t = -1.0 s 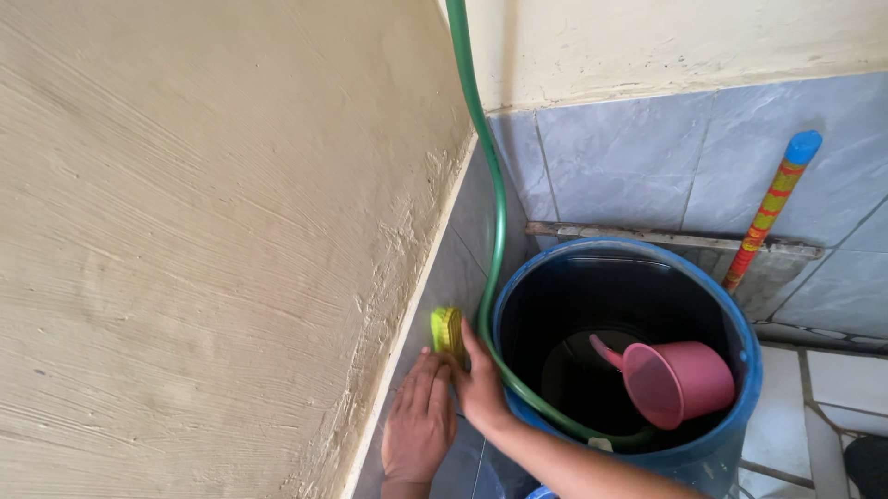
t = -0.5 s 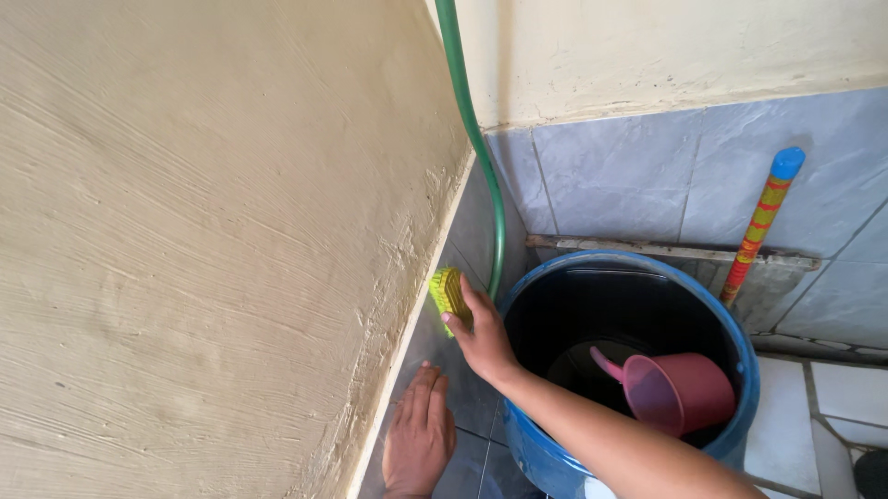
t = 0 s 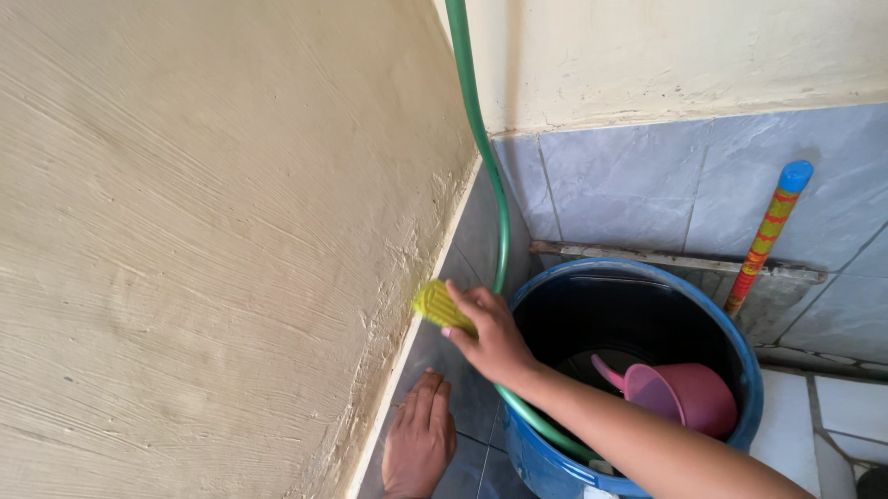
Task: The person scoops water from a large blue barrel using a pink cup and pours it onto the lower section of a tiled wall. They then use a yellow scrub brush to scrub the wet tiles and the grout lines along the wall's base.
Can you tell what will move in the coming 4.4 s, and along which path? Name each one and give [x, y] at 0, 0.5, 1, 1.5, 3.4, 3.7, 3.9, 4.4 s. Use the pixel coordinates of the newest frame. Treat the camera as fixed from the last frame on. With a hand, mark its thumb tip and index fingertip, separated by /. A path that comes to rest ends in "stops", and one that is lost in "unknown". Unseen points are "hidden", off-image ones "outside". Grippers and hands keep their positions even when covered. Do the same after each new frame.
yellow scrub brush: [441, 308] [432, 328] [436, 331] [446, 311] [481, 226] [484, 229] [484, 241] [487, 259]
right hand: [446, 332]/[451, 283] [437, 355]/[444, 302] [440, 358]/[445, 308] [442, 334]/[460, 292] [474, 233]/[497, 206] [478, 237]/[499, 215] [479, 247]/[498, 224] [480, 262]/[497, 241]

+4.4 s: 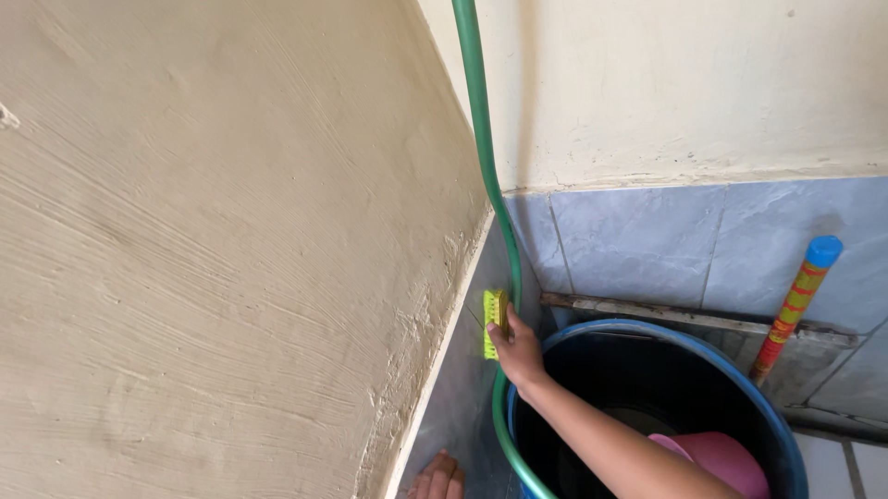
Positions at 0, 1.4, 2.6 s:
yellow scrub brush: [495, 323] [457, 434] outside
left hand: [452, 469]/[455, 470] outside outside
right hand: [489, 327]/[506, 304] [449, 463]/[469, 407] outside

